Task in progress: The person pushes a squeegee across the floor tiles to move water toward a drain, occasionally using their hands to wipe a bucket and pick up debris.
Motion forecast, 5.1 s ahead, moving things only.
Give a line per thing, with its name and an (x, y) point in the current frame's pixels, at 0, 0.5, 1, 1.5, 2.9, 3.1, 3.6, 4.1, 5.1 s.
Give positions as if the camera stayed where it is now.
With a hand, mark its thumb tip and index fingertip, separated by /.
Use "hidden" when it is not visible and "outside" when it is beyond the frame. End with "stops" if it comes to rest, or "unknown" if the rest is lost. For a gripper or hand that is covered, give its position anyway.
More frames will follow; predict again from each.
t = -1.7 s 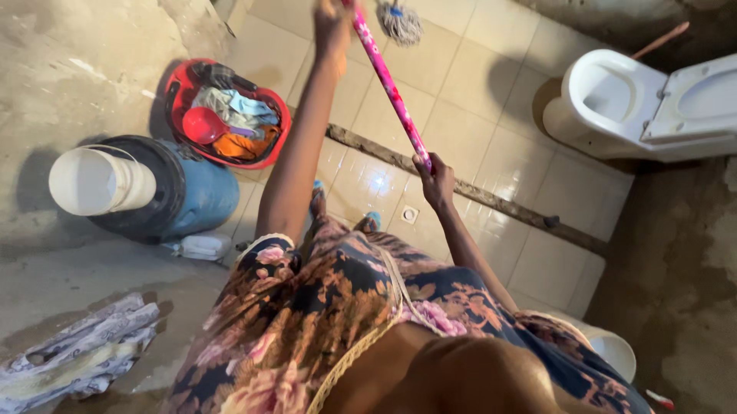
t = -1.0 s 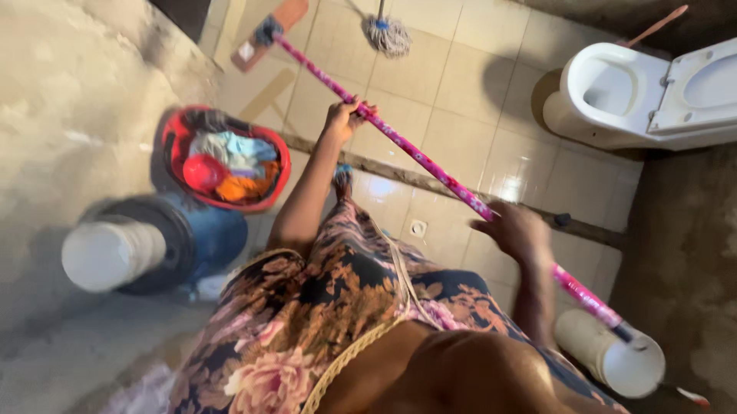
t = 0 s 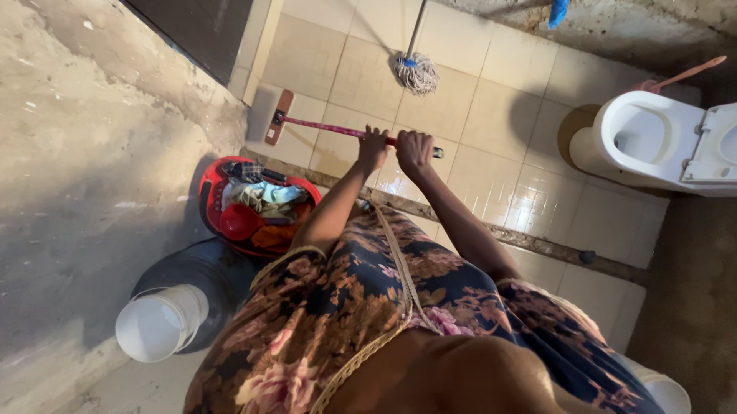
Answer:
pink-handled floor squeegee: (346, 131) (325, 123) (387, 126) (528, 148) (556, 108) (575, 88) (392, 11) outside outside
left hand: (394, 147)/(389, 133) (359, 130)/(353, 119) (421, 133)/(422, 124) (544, 143)/(549, 134) (565, 123)/(561, 119) (566, 107)/(559, 104) (425, 29)/(415, 22) (418, 9)/(413, 4) outside
right hand: (402, 148)/(402, 148) (372, 132)/(381, 123) (448, 113)/(445, 126) (570, 99)/(577, 103) (569, 80)/(572, 94) (593, 49)/(590, 66) outside outside outside

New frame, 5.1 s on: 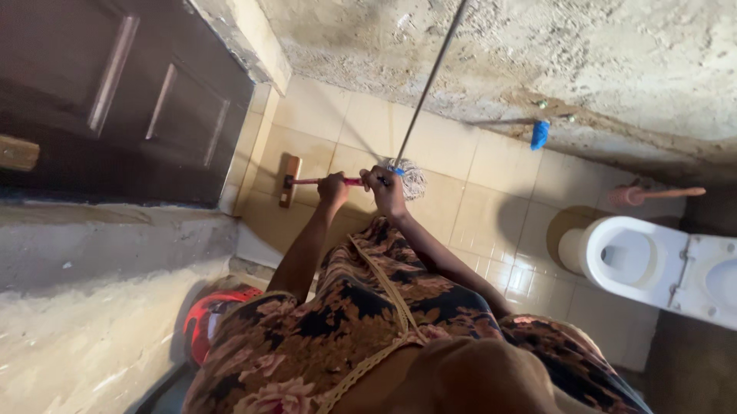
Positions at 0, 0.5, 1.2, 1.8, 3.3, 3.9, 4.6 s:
pink-handled floor squeegee: (317, 181) (386, 121) (322, 61) (377, 56) (291, 128) (282, 150) (281, 116)
string mop with metal handle: (398, 171) (398, 171) (398, 171) (398, 171) (319, 54) (250, 96) (279, 138)
left hand: (352, 180)/(346, 180) (421, 124)/(413, 127) (362, 76)/(354, 69) (412, 83)/(411, 86) (296, 131)/(288, 136) (285, 143)/(278, 148) (289, 104)/(281, 115)
right hand: (371, 171)/(369, 183) (435, 92)/(437, 110) (381, 42)/(379, 56) (435, 41)/(428, 55) outside (197, 2)/outside outside

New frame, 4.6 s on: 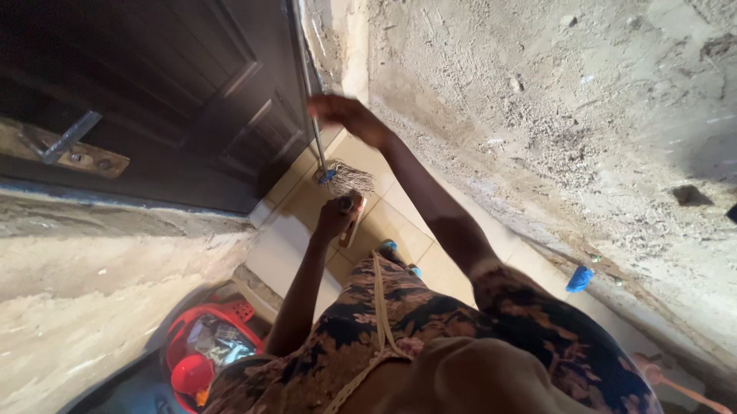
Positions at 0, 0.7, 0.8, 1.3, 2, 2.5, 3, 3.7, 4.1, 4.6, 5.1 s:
pink-handled floor squeegee: (350, 213) (424, 175) (430, 173) (481, 214) (508, 235) (505, 221) (629, 303) (548, 257) (640, 323) (634, 332) (615, 311)
left hand: (362, 207)/(350, 210) (453, 182)/(451, 178) (456, 185)/(453, 179) (502, 238)/(499, 238) (525, 267)/(514, 262) (524, 246)/(508, 240) (614, 336)/(600, 324) (553, 278)/(548, 274) (637, 350)/(626, 343) (630, 356)/(617, 347) (602, 331)/(596, 325)
right hand: (328, 109)/(311, 96) (516, 177)/(507, 189) (509, 179)/(500, 195) (570, 259)/(560, 270) (620, 307)/(603, 304) (574, 268)/(563, 270) (707, 374)/(691, 373) (633, 313)/(621, 316) (736, 393)/(718, 399) outside (718, 392)/(707, 393)

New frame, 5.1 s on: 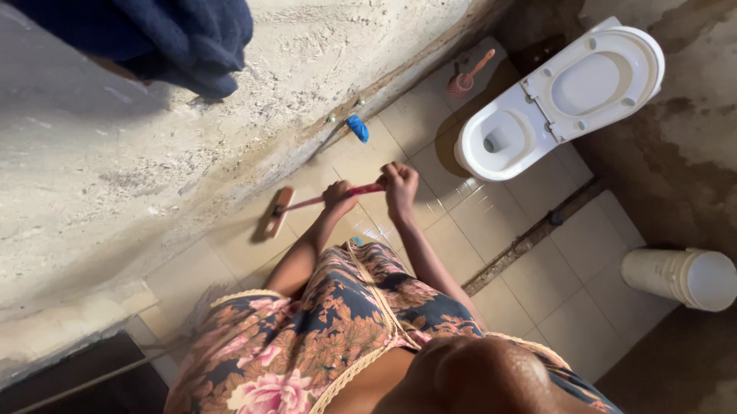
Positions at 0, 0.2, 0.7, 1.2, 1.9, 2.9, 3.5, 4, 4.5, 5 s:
pink-handled floor squeegee: (319, 200) (354, 166) (376, 184) (322, 241) (374, 234) (332, 291) (307, 366) (419, 323) (532, 355) (513, 325)
left hand: (355, 193)/(351, 194) (389, 166)/(383, 170) (415, 174)/(406, 177) (358, 220)/(352, 225) (404, 216)/(394, 217) (365, 285)/(361, 277) (345, 327)/(341, 330) (442, 292)/(438, 294) (525, 324)/(517, 315) (506, 299)/(501, 292)
right hand: (386, 169)/(384, 180) (407, 156)/(409, 172) (476, 153)/(474, 174) (387, 200)/(380, 207) (405, 217)/(406, 238) (345, 335)/(352, 346) (375, 353)/(371, 363) (476, 337)/(478, 348) (572, 384)/(587, 389) (538, 323)/(553, 337)

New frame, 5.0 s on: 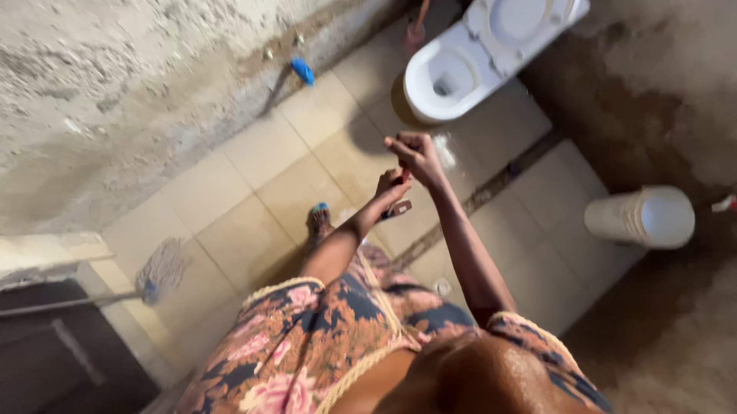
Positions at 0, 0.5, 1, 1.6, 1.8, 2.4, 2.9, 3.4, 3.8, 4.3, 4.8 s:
pink-handled floor squeegee: (401, 190) (335, 106) (259, 147) (296, 69) (279, 70) (239, 104) (327, 21) (287, 43) (294, 31) outside (324, 34)
left hand: (412, 187)/(409, 182) (377, 122)/(372, 119) (308, 144)/(307, 144) (342, 89)/(341, 90) (327, 89)/(327, 93) (280, 98)/(279, 104) (367, 38)/(369, 42) (323, 46)/(323, 51) (326, 37)/(328, 42) outside/(398, 5) (358, 39)/(354, 42)
right hand: (389, 146)/(409, 163) (393, 78)/(397, 100) (329, 76)/(326, 85) (339, 19)/(340, 35) (314, 6)/(324, 24) (279, 51)/(289, 63) outside outside outside outside outside

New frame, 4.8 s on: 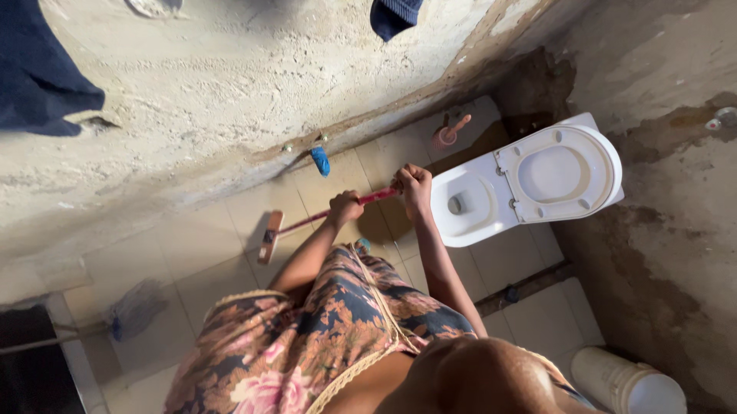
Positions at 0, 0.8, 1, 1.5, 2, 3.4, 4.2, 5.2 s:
pink-handled floor squeegee: (324, 214) (417, 174) (380, 187) (369, 168) (416, 137) (368, 156) (463, 136) (475, 132)
left hand: (364, 204)/(361, 201) (447, 195)/(447, 190) (413, 200)/(412, 201) (405, 179)/(401, 180) (448, 165)/(447, 163) (404, 179)/(399, 182) (489, 162)/(480, 162) (499, 155)/(492, 160)
right hand: (402, 172)/(408, 183) (506, 177)/(511, 195) (474, 177)/(476, 189) (448, 160)/(444, 167) (515, 127)/(516, 142) (457, 138)/(458, 146) (549, 148)/(550, 161) (561, 142)/(560, 156)

